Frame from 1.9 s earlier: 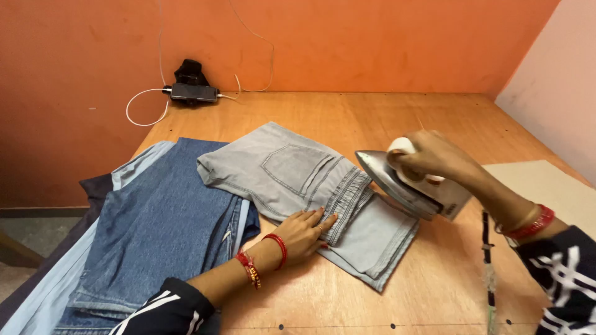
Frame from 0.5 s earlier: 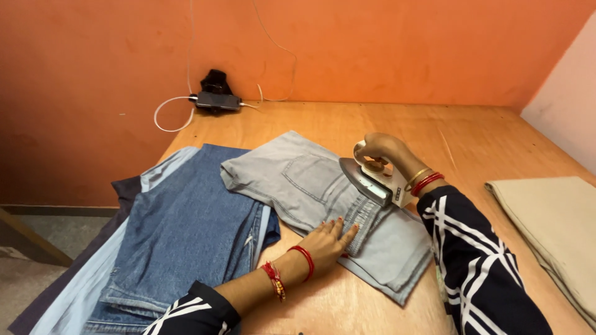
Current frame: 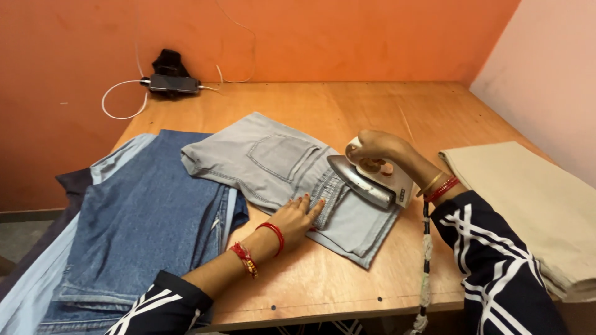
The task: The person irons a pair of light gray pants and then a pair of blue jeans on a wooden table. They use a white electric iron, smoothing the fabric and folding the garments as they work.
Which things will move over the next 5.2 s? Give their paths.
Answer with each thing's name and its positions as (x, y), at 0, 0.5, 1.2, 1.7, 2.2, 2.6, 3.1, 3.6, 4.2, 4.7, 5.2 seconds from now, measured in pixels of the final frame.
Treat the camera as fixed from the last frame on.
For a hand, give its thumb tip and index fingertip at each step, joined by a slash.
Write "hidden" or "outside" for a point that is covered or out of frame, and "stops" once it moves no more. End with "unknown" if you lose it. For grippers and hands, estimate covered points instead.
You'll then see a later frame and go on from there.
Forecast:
white electric iron: (374, 178) (376, 181) (321, 176) (285, 150) (278, 144) (240, 164) (263, 177) (273, 182) (314, 197) (330, 185) (339, 153)
left hand: (304, 222)/(321, 198) (305, 217)/(319, 198) (308, 220)/(321, 200) (264, 171)/(261, 155) (223, 176)/(207, 152) (184, 161)/(192, 153) (193, 166)/(188, 151) (222, 168)/(199, 151) (214, 169)/(195, 150) (280, 190)/(261, 174) (289, 209)/(318, 194)
right hand: (356, 158)/(362, 159) (350, 162)/(360, 157) (310, 160)/(311, 154) (273, 131)/(282, 123) (265, 122)/(271, 117) (227, 144)/(230, 138) (251, 160)/(255, 150) (260, 163)/(261, 154) (299, 183)/(295, 176) (319, 167)/(323, 155) (336, 136)/(341, 138)

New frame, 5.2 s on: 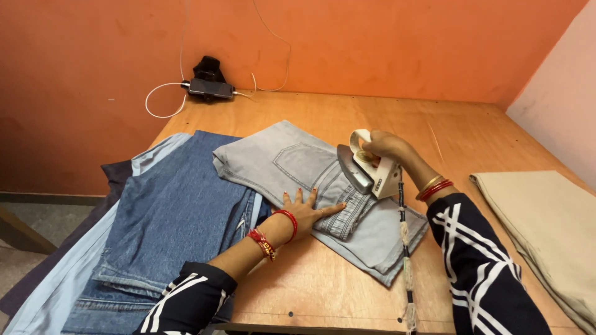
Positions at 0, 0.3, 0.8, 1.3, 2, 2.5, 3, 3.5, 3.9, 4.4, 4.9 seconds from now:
white electric iron: (369, 167) (389, 183) (428, 223) (406, 243) (429, 204) (434, 240) (438, 241) (446, 256) (461, 246) (443, 148) (442, 157)
left hand: (315, 217)/(346, 206) (314, 220)/(345, 204) (331, 231)/(336, 206) (332, 233)/(339, 206) (329, 231)/(338, 207) (332, 230)/(340, 203) (330, 230)/(339, 204) (271, 160)/(267, 150) (233, 165)/(208, 160) (232, 162)/(207, 152) (229, 153)/(224, 146)
right hand: (367, 149)/(372, 151) (385, 164)/(389, 156) (416, 206)/(419, 199) (413, 247)/(395, 229) (430, 196)/(418, 194) (417, 229)/(424, 217) (433, 223)/(435, 214) (433, 233)/(445, 221) (448, 224)/(456, 217) (449, 137)/(461, 140) (449, 153)/(459, 148)

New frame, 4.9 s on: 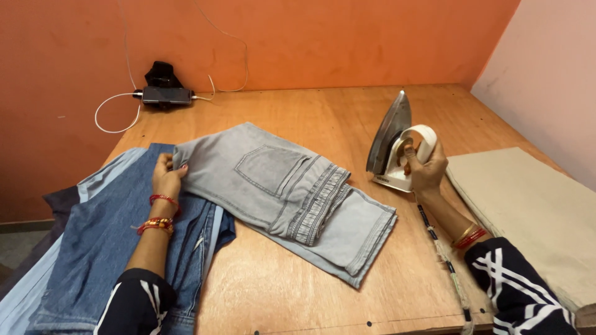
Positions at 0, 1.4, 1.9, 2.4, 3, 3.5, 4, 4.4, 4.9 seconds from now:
white electric iron: (400, 149) (412, 161) (412, 161) (412, 161) (412, 161) (412, 161) (427, 165) (363, 197) (289, 195)
light gray pants: (284, 192) (256, 190) (207, 294) (317, 219) (306, 221) stops
left hand: (186, 166)/(179, 159) (153, 129)/(122, 124) (28, 122)/outside (273, 140)/(262, 126) (278, 192)/(273, 167) (333, 285)/(347, 236) (230, 210)/(233, 182) (196, 191)/(202, 187) (212, 199)/(219, 184)
right hand: (407, 145)/(417, 138) (323, 221)/(311, 198) (394, 222)/(374, 206) (399, 220)/(395, 199) (389, 287)/(374, 243) (443, 171)/(469, 160) (441, 161)/(442, 154) (352, 164)/(354, 161) (273, 172)/(275, 162)

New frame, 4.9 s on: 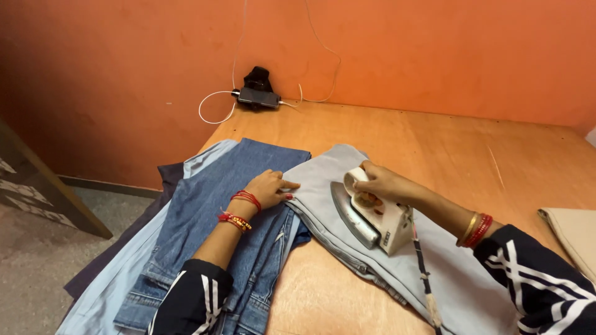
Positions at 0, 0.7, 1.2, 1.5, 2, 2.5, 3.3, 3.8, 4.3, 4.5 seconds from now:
white electric iron: (371, 212) (356, 170) (398, 189) (416, 205) (409, 213) (388, 252) (481, 259) (512, 287) outside outside
left hand: (291, 199)/(299, 186) (298, 202)/(301, 190) (299, 198)/(302, 186) (300, 200)/(302, 185) (294, 205)/(299, 186) (296, 195)/(299, 183) (376, 315)/(403, 269) stops
right hand: (357, 185)/(358, 176) (350, 146)/(358, 135) (388, 160)/(400, 147) (411, 177)/(415, 166) (391, 187)/(396, 180) (376, 230)/(373, 219) (464, 228)/(473, 217) (489, 259)/(500, 250) (516, 328)/(512, 309) (536, 329)/(535, 316)

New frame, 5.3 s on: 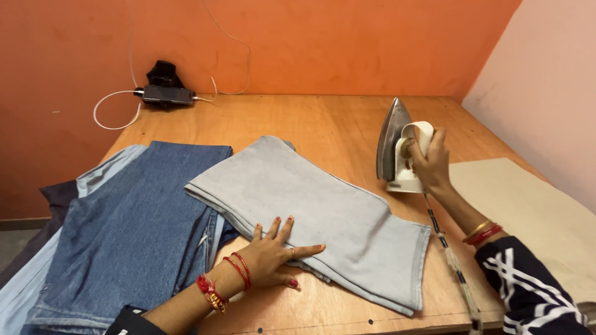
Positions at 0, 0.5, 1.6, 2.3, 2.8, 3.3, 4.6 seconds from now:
white electric iron: (403, 152) (404, 155) (412, 164) stops
light gray pants: (310, 216) (310, 216) (353, 240) outside outside outside outside
left hand: (302, 292)/(323, 247) (295, 286)/(314, 241) (285, 226)/(294, 211) (558, 201)/(579, 106) outside (456, 224)/(460, 207) (478, 227)/(462, 195)
right hand: (412, 139)/(426, 135) (411, 157)/(426, 153) (333, 187)/(344, 144) (506, 77)/(551, 40) outside (467, 186)/(472, 165) (479, 158)/(480, 145)

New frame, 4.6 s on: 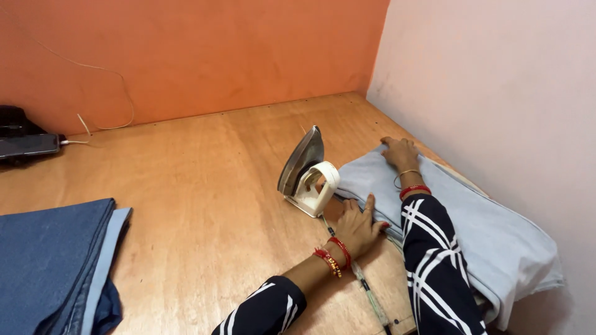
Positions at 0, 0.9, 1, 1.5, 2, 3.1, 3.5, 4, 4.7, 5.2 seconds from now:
light gray pants: (461, 219) (296, 221) stops
blue denim jeans: (48, 268) (48, 268) (48, 268) (48, 268) (48, 268) (78, 272) (73, 272) (87, 260) (103, 258) (101, 280)
left hand: (385, 225)/(368, 195) (371, 237)/(373, 212) (354, 243)/(361, 228) (81, 271)/(69, 257) (8, 306)/(9, 294) outside outside outside outside outside
right hand: (384, 153)/(382, 140) (364, 172)/(362, 160) (365, 179)/(362, 167) (356, 232)/(349, 222) (94, 315)/(63, 300) (231, 133)/(243, 126) (213, 150)/(227, 136) (236, 66)/(257, 40) (293, 99)/(310, 88) (289, 128)/(300, 124)

